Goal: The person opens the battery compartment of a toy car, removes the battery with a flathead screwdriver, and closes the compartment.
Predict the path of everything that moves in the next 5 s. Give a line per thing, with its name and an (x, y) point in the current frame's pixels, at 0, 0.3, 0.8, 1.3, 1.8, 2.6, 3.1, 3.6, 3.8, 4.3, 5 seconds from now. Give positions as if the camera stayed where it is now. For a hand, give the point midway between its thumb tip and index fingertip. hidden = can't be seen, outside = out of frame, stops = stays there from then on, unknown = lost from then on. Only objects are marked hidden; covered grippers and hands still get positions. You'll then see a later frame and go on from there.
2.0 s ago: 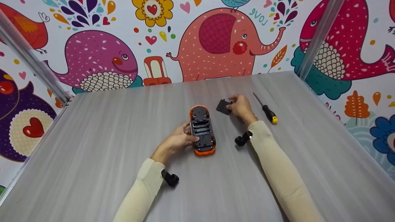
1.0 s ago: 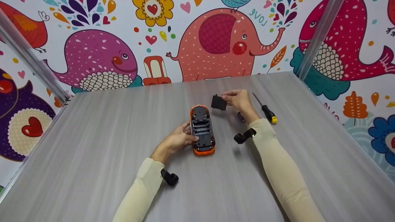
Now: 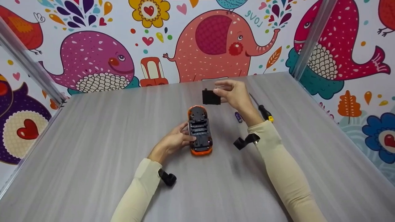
black battery cover: (211, 97) (207, 104) (201, 115) (200, 122) (199, 126) stops
right hand: (213, 90) (209, 99) (203, 110) (203, 116) (202, 121) stops

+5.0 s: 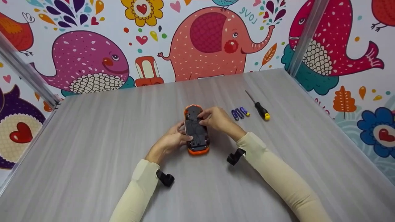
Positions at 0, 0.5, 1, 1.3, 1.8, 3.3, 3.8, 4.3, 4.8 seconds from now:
orange toy car: (196, 130) (196, 130) (196, 130) (196, 130) (197, 130) (192, 124) (192, 117) (191, 116) (188, 116)
black battery cover: (196, 127) (195, 127) (196, 127) (196, 127) (196, 127) (191, 122) (193, 115) stops
left hand: (189, 132) (190, 132) (189, 132) (189, 132) (189, 132) (184, 125) (180, 115) (182, 116) (184, 115)
right hand: (199, 123) (198, 117) (200, 119) (200, 119) (200, 119) (198, 116) (198, 111) (197, 111) (194, 112)

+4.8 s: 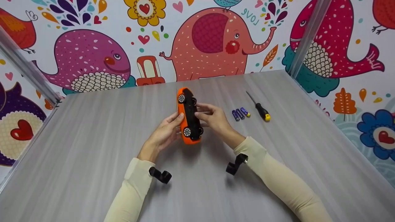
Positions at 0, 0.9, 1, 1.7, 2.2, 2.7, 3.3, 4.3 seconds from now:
orange toy car: (189, 116) (193, 113) (193, 113) (190, 113) (189, 114) (190, 114) (190, 122) (190, 129)
left hand: (185, 115) (181, 109) (181, 110) (182, 114) (180, 112) (180, 114) (182, 123) (182, 129)
right hand: (195, 112) (192, 112) (192, 111) (192, 112) (193, 112) (197, 110) (197, 118) (197, 124)

